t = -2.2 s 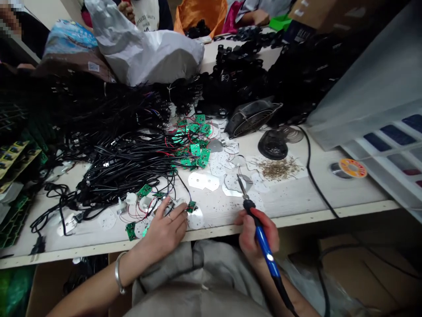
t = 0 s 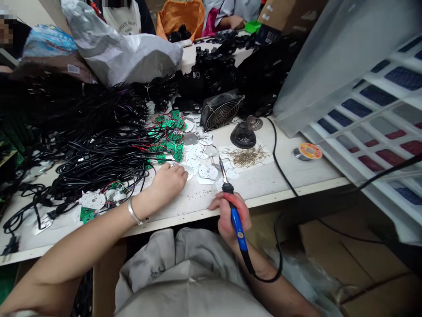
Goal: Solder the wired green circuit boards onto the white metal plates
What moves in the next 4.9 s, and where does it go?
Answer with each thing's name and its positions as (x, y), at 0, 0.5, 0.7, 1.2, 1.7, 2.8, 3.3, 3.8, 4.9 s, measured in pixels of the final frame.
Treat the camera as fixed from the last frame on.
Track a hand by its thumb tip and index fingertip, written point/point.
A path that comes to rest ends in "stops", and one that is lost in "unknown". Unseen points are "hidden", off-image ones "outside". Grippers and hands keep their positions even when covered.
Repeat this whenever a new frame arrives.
blue soldering iron: (234, 212) (234, 213) (232, 214) (215, 210) (203, 219) (206, 215) (210, 220) (208, 220) (283, 194)
white metal plate: (179, 173) (179, 200) stops
white metal plate: (189, 173) (189, 173) (189, 173) (182, 183) stops
wired green circuit board: (170, 165) (164, 176) (161, 176) (153, 176) (147, 181) (150, 181) stops
left hand: (179, 177)/(182, 178) (172, 209)/(178, 207) (174, 179)/(170, 178) (170, 186)/(169, 190) (163, 199)/(163, 200) (168, 195)/(170, 199) (168, 195)/(168, 200) (168, 195)/(169, 199) (168, 199)/(171, 199)
right hand: (223, 201)/(221, 196) (223, 202)/(222, 197) (219, 203)/(218, 197) (202, 199)/(199, 190) (192, 214)/(187, 202) (197, 212)/(191, 197) (197, 208)/(189, 207) (194, 210)/(186, 207) (272, 174)/(265, 173)

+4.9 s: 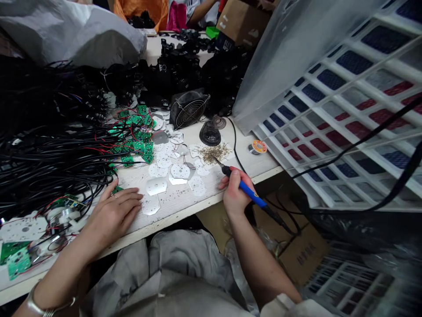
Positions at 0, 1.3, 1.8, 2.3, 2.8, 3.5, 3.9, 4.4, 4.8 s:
blue soldering iron: (244, 187) (199, 216) (191, 225) (193, 224) (170, 224) (164, 223) (165, 221) (166, 221) (168, 222)
small round silver component: hidden hidden hidden hidden hidden hidden hidden outside (20, 216)
left hand: (138, 208)/(142, 207) (140, 202)/(142, 206) (139, 198)/(143, 204) (141, 197)/(140, 204) (141, 198)/(141, 205) outside outside outside (5, 221)/(16, 212)
right hand: (235, 170)/(229, 169) (188, 201)/(181, 202) (178, 213)/(172, 215) (178, 211)/(172, 213) (162, 218)/(157, 208) (153, 214)/(149, 208) (157, 214)/(151, 208) stops

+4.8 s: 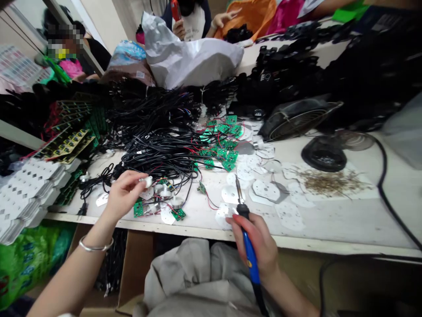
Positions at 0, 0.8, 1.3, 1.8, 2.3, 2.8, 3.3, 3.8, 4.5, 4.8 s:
blue soldering iron: (248, 240) (248, 243) (247, 243) (247, 244) (257, 241) (258, 239) (305, 269) (292, 260) (291, 257) (298, 261)
small round silver component: (148, 181) (156, 184) hidden hidden hidden hidden hidden hidden hidden hidden
left hand: (144, 182)/(146, 178) (156, 180)/(155, 180) (161, 189)/(169, 181) (169, 186)/(172, 183) (208, 211)/(210, 209) (224, 211)/(224, 215) (219, 208)/(220, 213) stops
right hand: (232, 226)/(232, 215) (235, 227)/(229, 218) (234, 226)/(231, 217) (233, 225)/(227, 217) (241, 222)/(236, 214) (239, 218)/(236, 211) (279, 245)/(264, 235) (267, 235)/(256, 234) (268, 234)/(255, 231) (277, 237)/(262, 233)

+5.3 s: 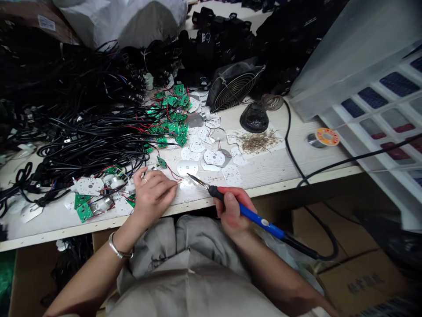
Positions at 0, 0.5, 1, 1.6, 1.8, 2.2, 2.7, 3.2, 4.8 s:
blue soldering iron: (239, 207) (236, 208) (233, 207) (233, 206) (233, 206) (233, 206) (238, 205) (243, 205) (203, 181)
wired green circuit board: (162, 163) (163, 163) (162, 163) (162, 163) (162, 163) (163, 164) (162, 163) (163, 162) (79, 222)
left hand: (175, 183)/(176, 186) (179, 182)/(181, 186) (178, 182)/(181, 186) (179, 182)/(182, 186) (179, 183)/(181, 186) (180, 182)/(181, 186) (179, 182)/(181, 186) (180, 183)/(181, 186) (163, 158)/(165, 156)
right hand: (226, 192)/(218, 191) (222, 194)/(214, 194) (215, 194)/(208, 195) (218, 193)/(211, 194) (219, 192)/(210, 194) (219, 192)/(210, 193) (223, 190)/(214, 192) (232, 190)/(221, 191) (197, 174)/(188, 164)

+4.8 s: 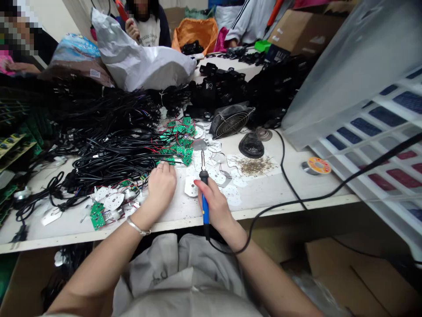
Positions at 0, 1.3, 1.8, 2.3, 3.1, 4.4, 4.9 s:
blue soldering iron: (205, 198) (204, 201) (196, 201) (207, 212) (185, 201) (215, 219) (214, 216)
white metal plate: (192, 186) (192, 198) (186, 198) (188, 202) (173, 201) (180, 196) (180, 196)
wired green circuit board: (165, 161) (152, 169) (146, 182) hidden hidden hidden hidden
left hand: (171, 174)/(172, 173) (156, 176)/(155, 176) (169, 197)/(159, 195) (169, 199)/(170, 198) (165, 200)/(166, 202) (166, 202)/(167, 206) (165, 203)/(167, 207)
right hand: (200, 191)/(193, 181) (199, 198)/(189, 184) (193, 199)/(182, 186) (198, 205)/(193, 198) (177, 199)/(175, 186) (199, 205)/(191, 208) (198, 203)/(191, 207)

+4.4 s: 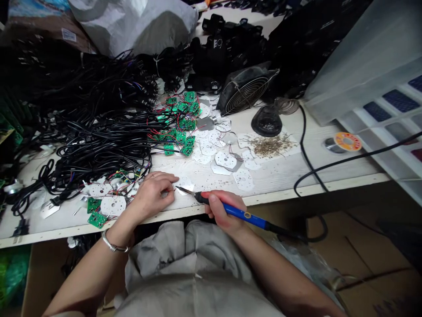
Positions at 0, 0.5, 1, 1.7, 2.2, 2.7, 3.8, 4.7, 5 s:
blue soldering iron: (228, 208) (226, 205) (226, 205) (229, 204) (315, 203) (326, 191) (320, 190) (207, 207) (201, 209)
left hand: (171, 191)/(172, 195) (170, 191)/(171, 196) (170, 191)/(172, 195) (170, 192)/(171, 196) (172, 190)/(171, 194) (173, 193)/(177, 189) (178, 181)/(179, 184) (174, 186)/(175, 191) (173, 182)/(175, 187)
right hand: (209, 194)/(199, 197) (208, 192)/(199, 196) (208, 192)/(199, 195) (210, 191)/(201, 195) (301, 181)/(279, 178) (322, 169)/(304, 168) (314, 168)/(300, 170) (197, 198)/(195, 185) (189, 200)/(184, 187)

